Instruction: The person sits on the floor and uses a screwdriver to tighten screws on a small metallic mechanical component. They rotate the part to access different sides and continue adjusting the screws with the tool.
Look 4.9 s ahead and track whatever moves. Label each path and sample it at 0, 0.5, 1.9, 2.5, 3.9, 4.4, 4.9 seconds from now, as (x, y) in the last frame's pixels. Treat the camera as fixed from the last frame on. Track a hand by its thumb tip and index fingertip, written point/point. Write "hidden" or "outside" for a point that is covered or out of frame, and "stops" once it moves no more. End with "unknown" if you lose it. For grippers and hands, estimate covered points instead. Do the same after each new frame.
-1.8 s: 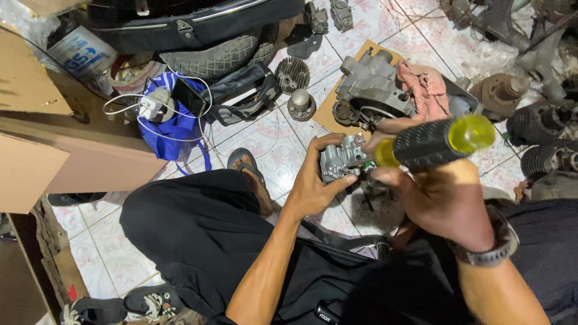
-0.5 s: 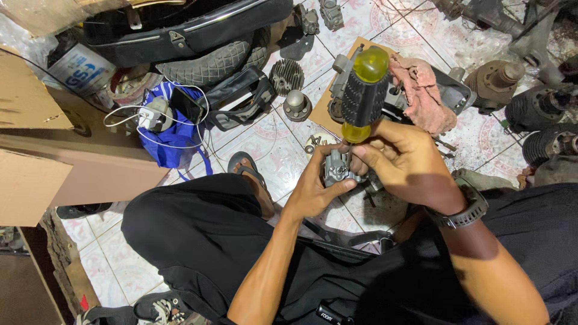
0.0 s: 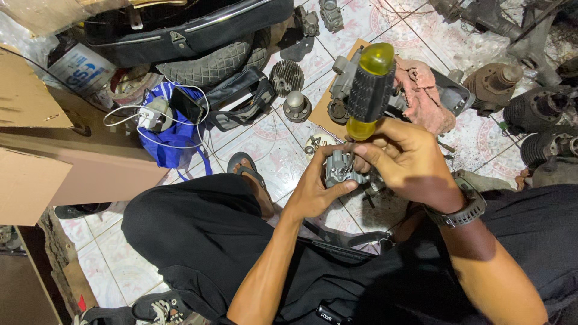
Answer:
screwdriver with yellow and black handle: (368, 99) (381, 99) outside outside outside outside outside
small gray metal carburetor: (342, 170) (341, 167) (364, 68) (362, 76) (370, 84) stops
left hand: (354, 184)/(346, 150) (357, 185)/(345, 147) (378, 80)/(368, 42) (377, 88)/(366, 50) (369, 92)/(370, 71) (366, 90)/(366, 76) (363, 87)/(369, 70)
right hand: (358, 151)/(354, 139) (357, 149)/(355, 138) (397, 11)/(387, 18) (408, 11)/(396, 28) (408, 25)/(396, 21) (410, 24)/(396, 24) (402, 35)/(387, 31)

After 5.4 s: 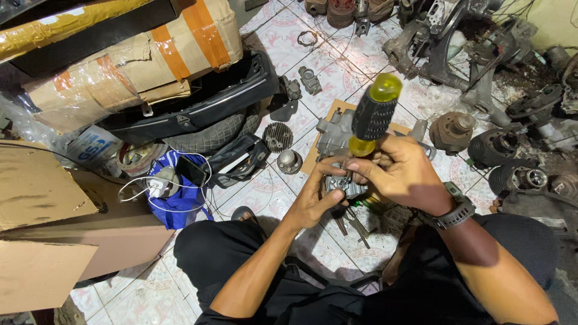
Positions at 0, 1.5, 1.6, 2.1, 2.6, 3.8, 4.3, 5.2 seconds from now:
screwdriver with yellow and black handle: (371, 122) (379, 127) (382, 127) (383, 128) (412, 115) (383, 127) (373, 132) (386, 138)
right hand: (356, 161)/(351, 155) (356, 160)/(355, 159) (355, 160)/(356, 158) (356, 162)/(355, 155) (365, 155)/(364, 155) (348, 166)/(346, 162) (351, 169)/(346, 167) (345, 175)/(344, 162)

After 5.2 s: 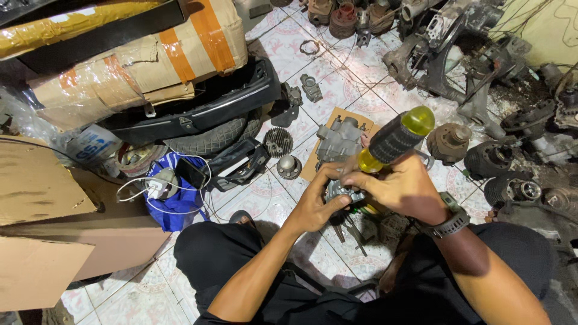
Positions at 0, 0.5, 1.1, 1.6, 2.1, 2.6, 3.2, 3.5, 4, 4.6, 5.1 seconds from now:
screwdriver with yellow and black handle: (390, 144) (394, 141) (376, 146) (380, 150) (385, 154) (387, 152) (390, 144) (387, 146) (393, 160) (402, 176) (401, 192)
small gray metal carburetor: (342, 191) (343, 191) (347, 193) (345, 192) (343, 191) (343, 191) (347, 192) (343, 188) (341, 181) (332, 172) (326, 168)
left hand: (350, 200)/(346, 183) (351, 199)/(346, 182) (353, 199)/(347, 185) (350, 198)/(346, 183) (351, 199)/(345, 183) (351, 200)/(345, 183) (355, 202)/(351, 183) (352, 199)/(349, 178) (349, 195)/(345, 174) (344, 187)/(338, 164) (339, 187)/(329, 168)
right hand: (350, 179)/(349, 167) (355, 177)/(350, 165) (355, 177)/(351, 169) (355, 180)/(348, 169) (353, 181)/(348, 167) (353, 179)/(346, 165) (371, 170)/(368, 150) (368, 170)/(363, 162) (367, 180)/(371, 158) (371, 187)/(369, 165) (359, 201)/(368, 182)

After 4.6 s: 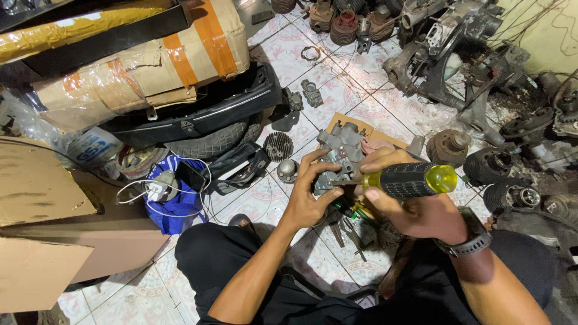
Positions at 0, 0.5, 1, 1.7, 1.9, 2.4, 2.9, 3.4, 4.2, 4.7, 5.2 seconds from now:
screwdriver with yellow and black handle: (402, 181) (401, 196) (416, 189) (419, 194) (417, 194) (408, 197) (407, 207) (402, 190) (400, 181) (401, 183) (404, 186)
small gray metal carburetor: (332, 175) (326, 171) (322, 168) (315, 167) (314, 165) (311, 166) (307, 169) (313, 170) stops
left hand: (345, 190)/(339, 167) (340, 190)/(330, 171) (336, 189)/(325, 171) (329, 189)/(321, 174) (329, 190)/(317, 169) (330, 188)/(289, 137) (331, 188)/(293, 146) (333, 190)/(294, 140) (331, 190)/(293, 141) (336, 192)/(298, 142) (337, 188)/(298, 141)
right hand: (372, 191)/(369, 169) (359, 205)/(368, 185) (372, 197)/(377, 178) (375, 198)/(386, 182) (374, 197)/(385, 181) (368, 200)/(374, 180) (350, 208)/(369, 199) (361, 198)/(369, 188) (371, 193)/(377, 166) (362, 194)/(370, 177) (370, 193)/(378, 172)

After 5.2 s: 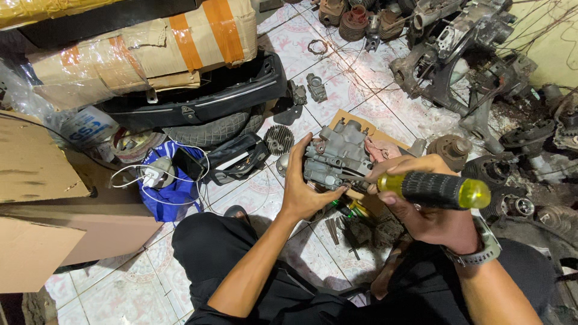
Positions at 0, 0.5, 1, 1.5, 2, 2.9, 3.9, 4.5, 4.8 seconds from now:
screwdriver with yellow and black handle: (423, 188) (423, 189) (417, 211) (430, 206) (426, 201) (423, 211) (435, 216) (425, 218) (424, 216)
small gray metal carburetor: (323, 164) (324, 166) (333, 178) (336, 180) (337, 174) (337, 180) stops
left hand: (346, 186)/(309, 135) (346, 188)/(313, 139) (351, 202)/(324, 149) (352, 198)/(330, 156) (354, 195)/(330, 154) (355, 200)/(332, 156) (349, 204)/(342, 154) (353, 205)/(341, 156) (358, 202)/(337, 154)
right hand: (385, 194)/(396, 172) (411, 201)/(419, 170) (414, 230)/(423, 201) (421, 203)/(420, 210) (440, 207)/(423, 190) (428, 207)/(414, 207) (442, 234)/(427, 231) (428, 231)/(414, 231) (426, 219)/(416, 230)

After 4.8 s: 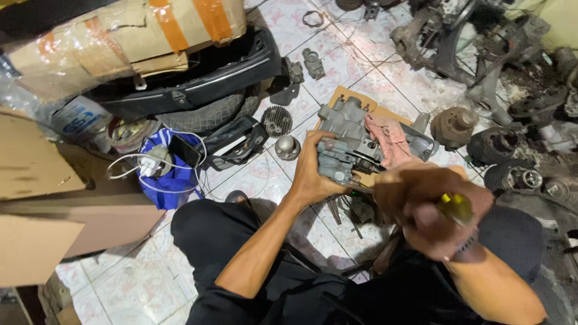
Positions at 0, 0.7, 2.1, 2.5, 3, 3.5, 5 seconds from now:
screwdriver with yellow and black handle: (423, 200) (364, 185) (361, 208) (353, 208) (365, 200) (372, 194) (336, 207)
small gray metal carburetor: (335, 161) (329, 187) (339, 202) (331, 207) (335, 203) (333, 201) (303, 203)
left hand: (356, 183)/(333, 133) (349, 217)/(325, 162) (338, 212)/(340, 182) (328, 215)/(341, 186) (304, 168)/(306, 180) (307, 210)/(317, 178) (264, 193)/(296, 179)
right hand: (424, 206)/(414, 215) (345, 199)/(339, 164) (351, 220)/(354, 190) (350, 222)/(350, 195) (358, 223)/(355, 196) (358, 216)/(348, 190) (324, 215)/(313, 181)

